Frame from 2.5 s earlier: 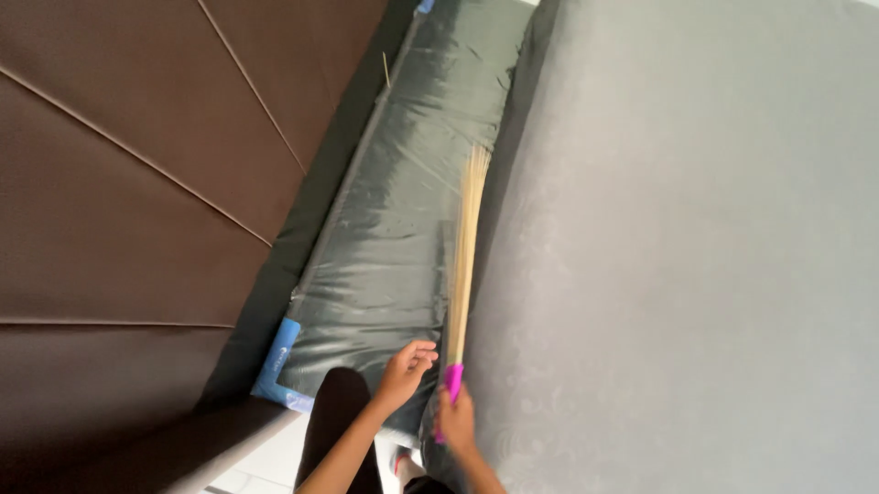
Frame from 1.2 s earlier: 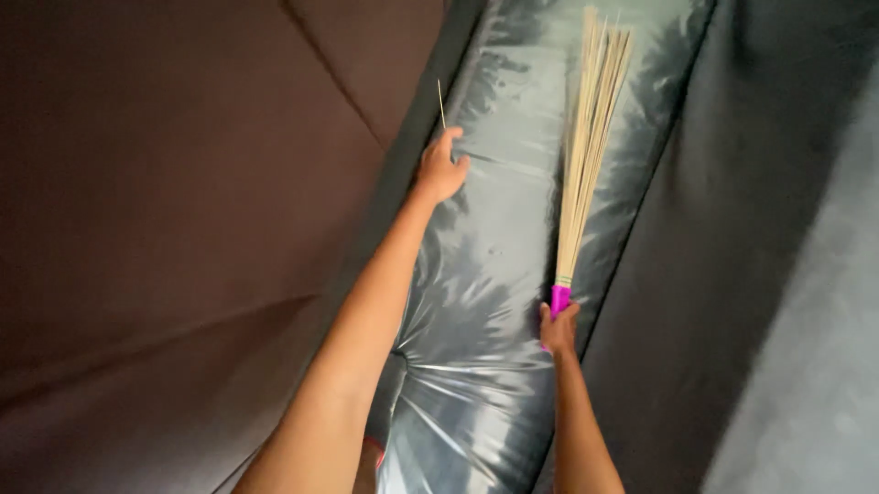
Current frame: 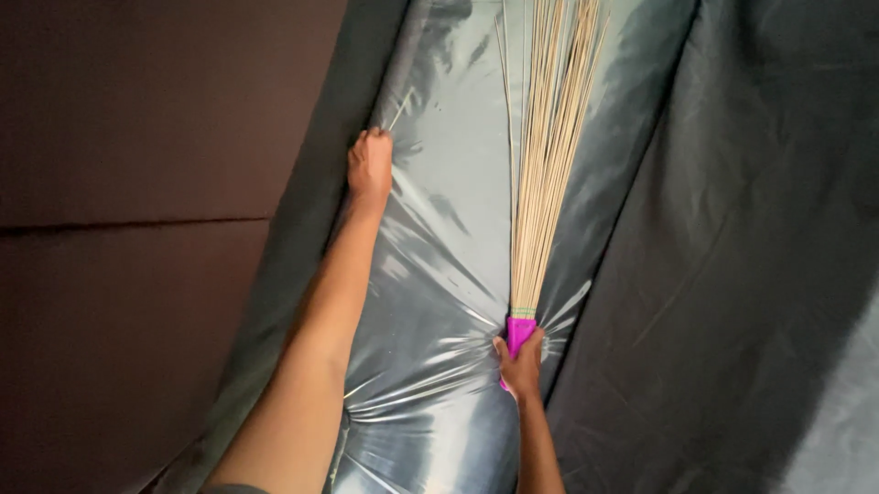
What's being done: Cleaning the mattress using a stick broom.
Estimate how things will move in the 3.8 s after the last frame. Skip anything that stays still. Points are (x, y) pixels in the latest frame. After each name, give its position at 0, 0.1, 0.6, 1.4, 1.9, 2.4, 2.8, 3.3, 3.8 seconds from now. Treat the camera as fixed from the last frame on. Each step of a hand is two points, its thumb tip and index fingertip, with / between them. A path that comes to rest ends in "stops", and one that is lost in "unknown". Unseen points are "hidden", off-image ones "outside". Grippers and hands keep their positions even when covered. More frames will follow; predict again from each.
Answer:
stick broom with pink handle: (538, 199) (542, 196) (615, 196) (515, 432) outside outside outside outside outside
single thin broom bristle: (397, 115) (401, 133) (470, 190) (421, 362) outside hidden hidden hidden hidden
left hand: (374, 141)/(379, 143) (377, 142)/(382, 138) (451, 212)/(449, 213) (415, 448)/(412, 440) outside outside outside outside outside
right hand: (497, 337)/(527, 327) (499, 336)/(531, 327) (575, 308)/(603, 301) outside outside outside outside outside outside

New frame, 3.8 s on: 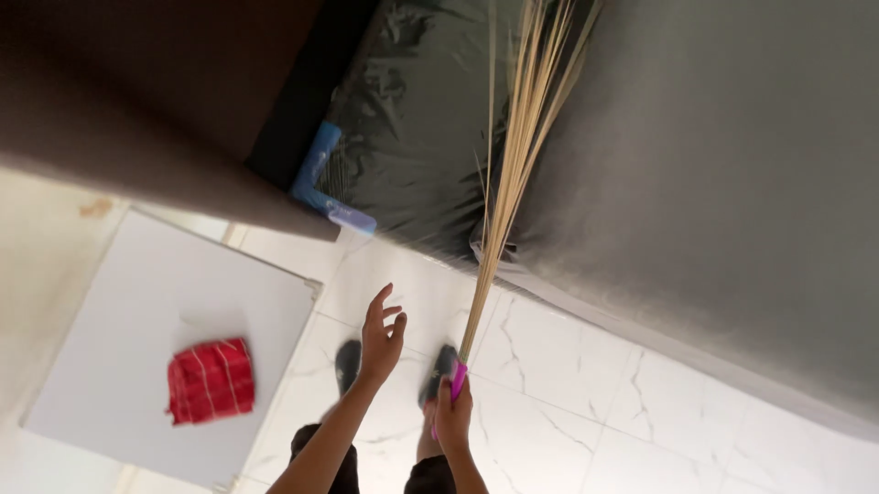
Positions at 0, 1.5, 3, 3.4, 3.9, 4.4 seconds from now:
stick broom with pink handle: (501, 220) outside outside (843, 485) outside outside
left hand: (403, 315)/(390, 285) (566, 295)/(589, 268) (833, 382)/(869, 376) (824, 376)/(851, 366) outside outside
right hand: (442, 378)/(438, 385) outside (761, 401)/(764, 407) (768, 412)/(763, 410) (856, 433)/(846, 431) outside

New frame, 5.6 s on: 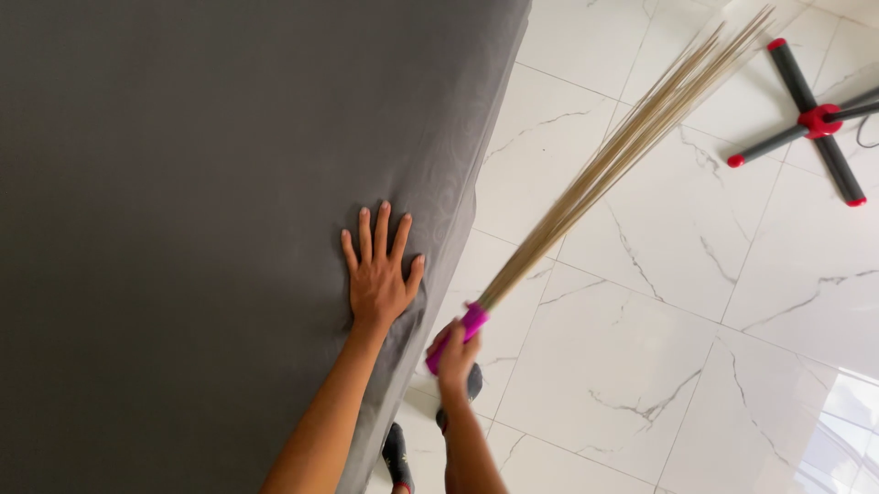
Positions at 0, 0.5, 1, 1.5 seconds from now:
stick broom with pink handle: (584, 192) (440, 375) (403, 436) (660, 479)
left hand: (419, 255)/(404, 212) (389, 457)/(402, 420) outside outside
right hand: (457, 320)/(462, 306) (400, 478)/(398, 472) outside outside

